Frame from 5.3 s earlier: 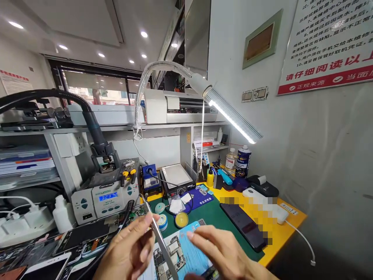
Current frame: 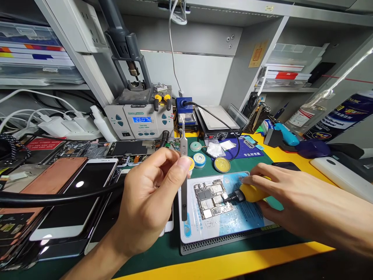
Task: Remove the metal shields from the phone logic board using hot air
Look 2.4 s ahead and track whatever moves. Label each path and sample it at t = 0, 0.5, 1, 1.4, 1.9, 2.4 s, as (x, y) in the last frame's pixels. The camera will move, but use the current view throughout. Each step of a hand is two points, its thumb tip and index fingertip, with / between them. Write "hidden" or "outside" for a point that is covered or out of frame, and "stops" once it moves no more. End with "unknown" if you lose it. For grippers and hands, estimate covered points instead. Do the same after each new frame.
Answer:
yellow squeeze bottle: hidden hidden (263, 176) (267, 148) (260, 144) (265, 142)
left hand: (190, 157)/(189, 171) (190, 157)/(190, 171) (189, 158)/(189, 173) (193, 159)/(192, 175) (195, 161)/(191, 179) (194, 165)/(193, 177)

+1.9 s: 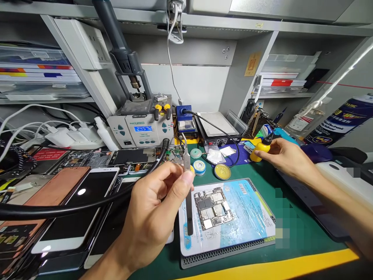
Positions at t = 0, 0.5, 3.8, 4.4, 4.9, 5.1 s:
metal tweezers: (188, 184) (189, 185) hidden hidden (274, 178) (226, 183)
yellow squeeze bottle: (261, 149) (266, 146) (278, 147) stops

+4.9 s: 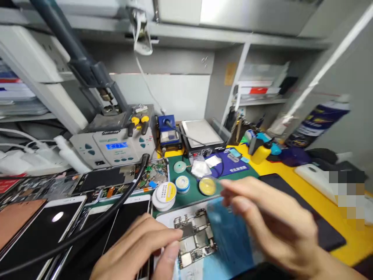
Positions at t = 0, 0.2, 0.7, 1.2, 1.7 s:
metal tweezers: (256, 205) (199, 224) (145, 227) (145, 215) (145, 219)
yellow squeeze bottle: (262, 153) (262, 153) (272, 162) (259, 198) (240, 213)
right hand: (241, 204)/(226, 189) outside/(202, 242) (268, 147)/(271, 144) (262, 211)/(256, 197) (254, 220)/(247, 224)

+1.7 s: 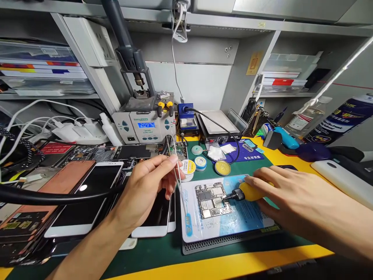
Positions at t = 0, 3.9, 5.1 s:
yellow squeeze bottle: (249, 191) (280, 145) (280, 145)

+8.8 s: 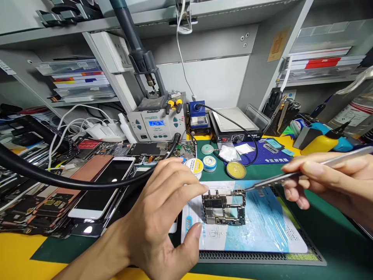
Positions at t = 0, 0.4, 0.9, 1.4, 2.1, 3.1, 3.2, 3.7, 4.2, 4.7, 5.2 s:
metal tweezers: (306, 171) (272, 168) (271, 169) (281, 167) (274, 168) (268, 185) (268, 184) (270, 187) (273, 190) stops
left hand: (192, 224)/(207, 195) (201, 227)/(213, 188) (205, 222)/(214, 186) (202, 221)/(216, 189) (204, 226)/(215, 188) (208, 218)/(212, 182) (209, 218)/(211, 183) (206, 218)/(210, 187) (203, 214)/(211, 185) (204, 216)/(211, 188) (207, 215)/(212, 186)
right hand: (294, 166)/(282, 176) (265, 158)/(269, 177) (263, 160)/(268, 179) (275, 161)/(273, 178) (269, 160)/(271, 184) (260, 170)/(270, 192) (257, 176)/(263, 192) (259, 185)/(262, 195) (263, 191)/(264, 200) (262, 193)/(265, 200) unknown

